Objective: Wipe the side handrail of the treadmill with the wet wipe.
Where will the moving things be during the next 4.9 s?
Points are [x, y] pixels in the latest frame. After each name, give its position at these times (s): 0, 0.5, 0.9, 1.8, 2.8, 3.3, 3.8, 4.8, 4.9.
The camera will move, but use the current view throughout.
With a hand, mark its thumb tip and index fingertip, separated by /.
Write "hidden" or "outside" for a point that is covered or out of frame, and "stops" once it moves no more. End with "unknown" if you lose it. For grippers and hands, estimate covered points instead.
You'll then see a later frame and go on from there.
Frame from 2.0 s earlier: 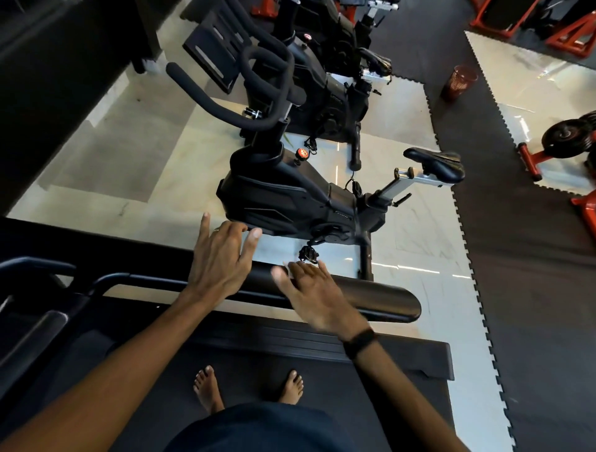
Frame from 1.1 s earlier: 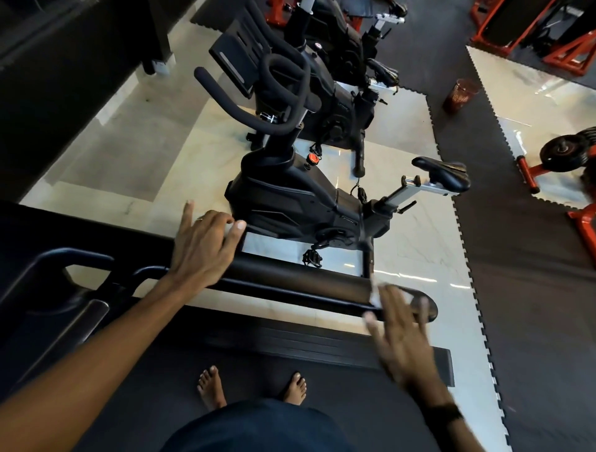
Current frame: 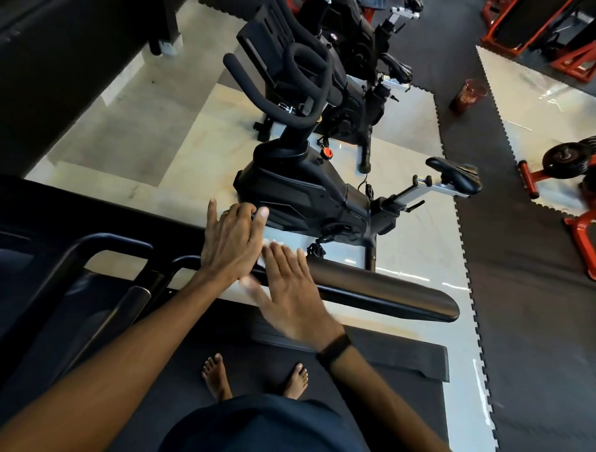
white wet wipe: [270, 245] [428, 300] [267, 256] [303, 253] [399, 326] [384, 305] [391, 307] [413, 313] [416, 313]
left hand: [262, 210]/[252, 221] [275, 219]/[259, 225] [262, 214]/[260, 221] [294, 226]/[271, 222] [420, 350]/[381, 337] [423, 369]/[384, 360] [393, 380]/[363, 381] [438, 376]/[402, 373] [435, 371]/[392, 364]
right hand: [247, 276]/[265, 249] [384, 301]/[408, 288] [210, 293]/[243, 253] [304, 286]/[296, 251] [429, 341]/[397, 320] [396, 328]/[373, 298] [390, 315]/[367, 304] [410, 325]/[374, 327] [414, 323]/[377, 324]

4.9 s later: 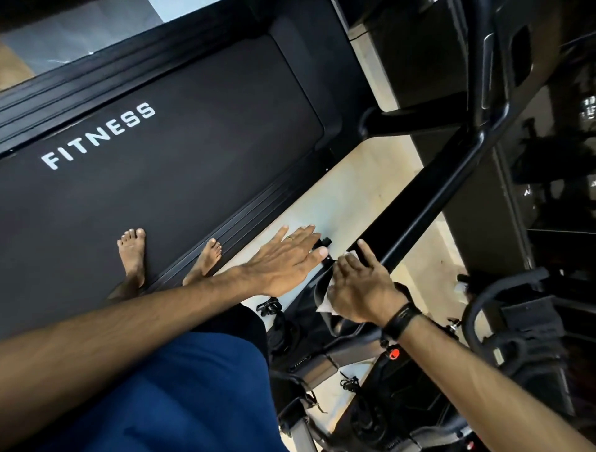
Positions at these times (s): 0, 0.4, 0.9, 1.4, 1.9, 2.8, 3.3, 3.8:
white wet wipe: [332, 294] [379, 233] [412, 216] [417, 211] [426, 176] [399, 203] [344, 266] [336, 283]
left hand: [329, 250]/[324, 231] [362, 220]/[353, 203] [396, 194]/[384, 183] [400, 184]/[387, 175] [388, 178]/[375, 168] [394, 180]/[377, 176] [373, 186]/[358, 184] [357, 225]/[341, 227]
right hand: [336, 279]/[344, 249] [377, 224]/[383, 212] [419, 201]/[424, 214] [426, 192]/[440, 199] [428, 169]/[435, 171] [408, 195]/[401, 187] [348, 257]/[346, 254] [336, 276]/[342, 272]

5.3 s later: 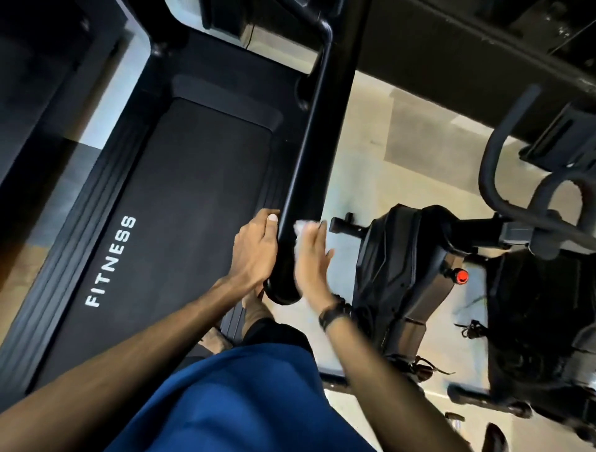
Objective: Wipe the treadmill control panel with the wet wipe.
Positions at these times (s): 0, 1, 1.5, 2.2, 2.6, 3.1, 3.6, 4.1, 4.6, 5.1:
white wet wipe: [304, 231] [335, 56] [323, 87] outside outside outside outside outside outside outside
left hand: [268, 214]/[280, 216] [314, 83]/[303, 82] [316, 73]/[305, 74] outside outside outside outside outside outside outside
right hand: [312, 223]/[314, 215] [338, 46]/[360, 61] [314, 86]/[347, 71] outside outside outside outside outside outside outside

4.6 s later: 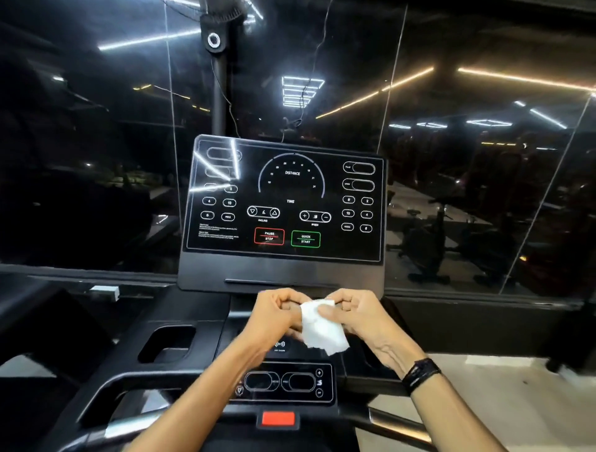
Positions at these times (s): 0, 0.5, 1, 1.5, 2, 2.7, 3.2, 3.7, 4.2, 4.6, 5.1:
white wet wipe: [322, 326] [313, 350] [366, 319] [365, 295] [369, 292] [346, 294] [294, 295] [291, 294] [246, 295] [233, 294] [217, 288]
left hand: [303, 316]/[312, 309] [309, 338]/[308, 337] [322, 309]/[319, 296] [312, 288]/[312, 284] [261, 277]/[267, 274] [235, 278]/[242, 269] [224, 291]/[229, 271] [219, 296]/[231, 270] [212, 293]/[229, 271] [190, 292]/[204, 271] [190, 289]/[205, 272]
right hand: [318, 312]/[321, 309] [313, 337]/[317, 336] [372, 319]/[365, 310] [345, 297]/[371, 291] [337, 297]/[368, 296] [319, 306]/[347, 295] [268, 308]/[297, 289] [259, 305]/[291, 291] [250, 323]/[243, 294] [245, 320]/[233, 289] [221, 324]/[214, 294]

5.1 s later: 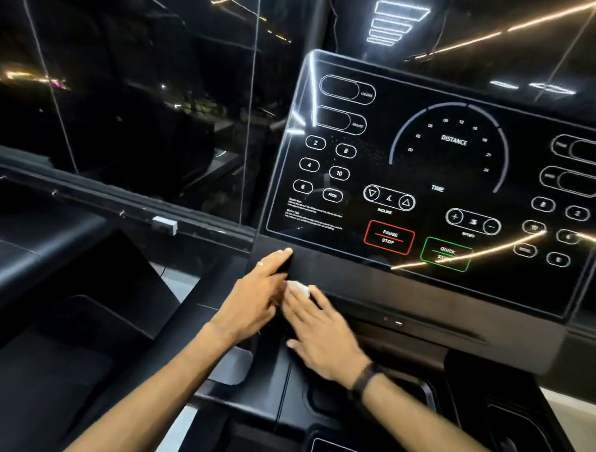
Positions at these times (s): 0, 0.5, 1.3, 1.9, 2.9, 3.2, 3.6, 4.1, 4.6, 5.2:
white wet wipe: [297, 290] [264, 243] [290, 259] [305, 281] [351, 269] [346, 281] [360, 279] [371, 298] [412, 309] [468, 307]
left hand: [266, 292]/[286, 266] [215, 295]/[232, 265] [221, 308]/[236, 281] [241, 302]/[251, 268] [290, 286]/[296, 272] [297, 288]/[304, 280] [302, 292]/[312, 284] [333, 304]/[340, 272] [372, 317]/[378, 283] [401, 317]/[406, 312]
right hand: [297, 343]/[292, 298] [263, 286]/[265, 242] [283, 306]/[285, 266] [300, 304]/[304, 271] [358, 280]/[343, 275] [359, 283]/[343, 281] [382, 298]/[353, 280] [410, 315]/[379, 292] [453, 324]/[423, 305] [477, 328]/[464, 314]

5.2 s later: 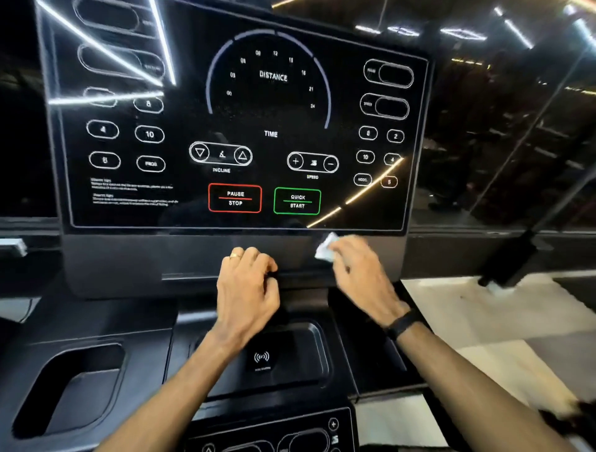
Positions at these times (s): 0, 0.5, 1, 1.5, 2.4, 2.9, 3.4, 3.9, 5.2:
white wet wipe: [327, 248] [375, 247] [389, 255] [386, 270] [194, 277] [165, 276] [284, 272] [369, 232] [408, 37]
left hand: [264, 279]/[269, 272] [281, 279]/[285, 273] [309, 272]/[311, 270] [308, 271]/[309, 271] [166, 297]/[176, 297] [147, 290]/[157, 290] [240, 275]/[251, 274] [273, 230]/[284, 231] [388, 26]/[341, 55]
right hand: [337, 264]/[325, 255] [378, 259]/[370, 253] [400, 258]/[394, 254] [396, 274]/[389, 274] [215, 292]/[194, 283] [197, 289]/[177, 287] [303, 272]/[292, 272] [374, 235]/[365, 232] [377, 73]/[400, 47]

